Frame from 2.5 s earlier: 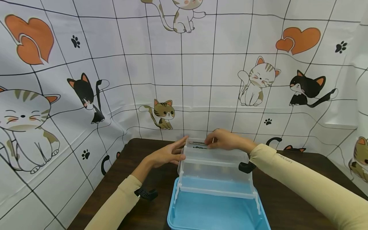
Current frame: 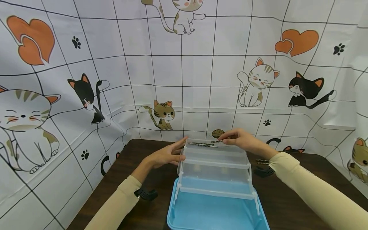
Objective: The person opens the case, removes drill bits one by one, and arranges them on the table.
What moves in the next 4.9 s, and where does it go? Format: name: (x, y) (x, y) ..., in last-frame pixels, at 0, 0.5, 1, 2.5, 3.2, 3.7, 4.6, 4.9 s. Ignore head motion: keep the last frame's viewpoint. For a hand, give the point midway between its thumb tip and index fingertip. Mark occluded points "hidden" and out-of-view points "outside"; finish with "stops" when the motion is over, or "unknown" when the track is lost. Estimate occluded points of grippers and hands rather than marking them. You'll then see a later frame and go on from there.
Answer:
short black twist drill bit: (217, 142) (235, 137) (252, 143) (263, 160) stops
right hand: (218, 140) (236, 136) (254, 142) (265, 162) (269, 152) (252, 141) (215, 146) (213, 147)

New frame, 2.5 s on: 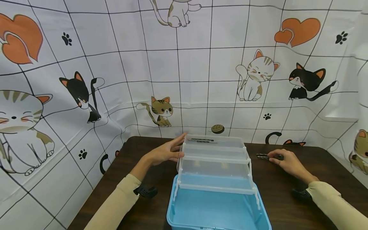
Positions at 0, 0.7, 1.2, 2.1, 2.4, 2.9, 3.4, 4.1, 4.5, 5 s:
dark metal twist drill bit: (202, 140) (202, 140) (202, 140) (202, 140) (202, 140) (202, 139) (203, 140) (217, 139) (233, 139) (255, 145)
right hand: (266, 157) (270, 146) (252, 136) (214, 142) (212, 143) (208, 144) (210, 142) (225, 138) (239, 140) (260, 146)

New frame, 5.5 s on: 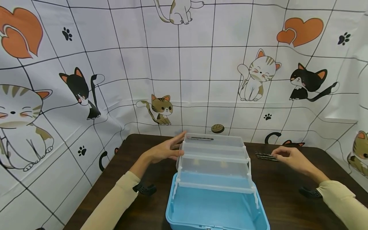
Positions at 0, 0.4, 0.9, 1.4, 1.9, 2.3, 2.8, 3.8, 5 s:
right hand: (270, 155) (273, 159) (274, 160) (274, 161) (272, 157) (261, 147) (240, 137) (211, 139) (207, 143)

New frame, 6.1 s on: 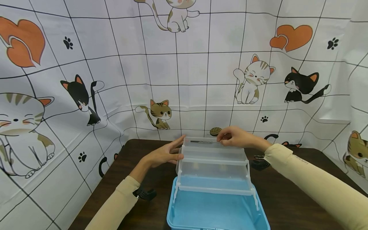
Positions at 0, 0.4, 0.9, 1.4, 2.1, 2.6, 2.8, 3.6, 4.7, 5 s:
thin silver drill bit: (210, 142) (222, 139) (235, 139) (249, 142) (260, 144) (264, 152) (266, 156) (267, 163) stops
right hand: (217, 142) (228, 139) (242, 139) (255, 142) (266, 146) (271, 153) (272, 157) (272, 163) (264, 156) (254, 150)

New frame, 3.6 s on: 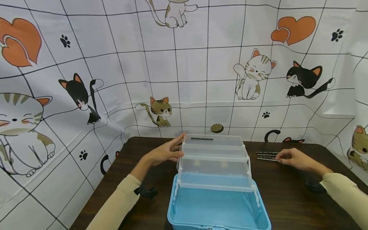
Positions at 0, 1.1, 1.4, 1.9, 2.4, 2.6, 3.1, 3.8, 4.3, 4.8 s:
right hand: (274, 160) (265, 153) (255, 146) (242, 138) (223, 136) (216, 138) (208, 141) (208, 139) (207, 140) (210, 141)

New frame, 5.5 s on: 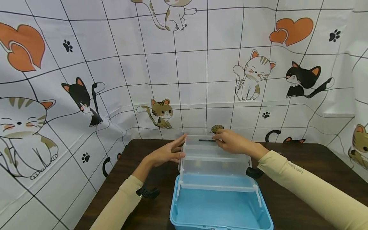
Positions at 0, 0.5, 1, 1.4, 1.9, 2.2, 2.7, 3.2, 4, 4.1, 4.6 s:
black drill bit: (209, 141) (213, 142) (218, 142) (217, 141) (215, 143) (220, 139) (239, 135) (257, 138) (269, 158) stops
right hand: (212, 140) (216, 142) (225, 144) (222, 144) (222, 141) (227, 138) (245, 134) (264, 139) (275, 159) (276, 160) (278, 161)

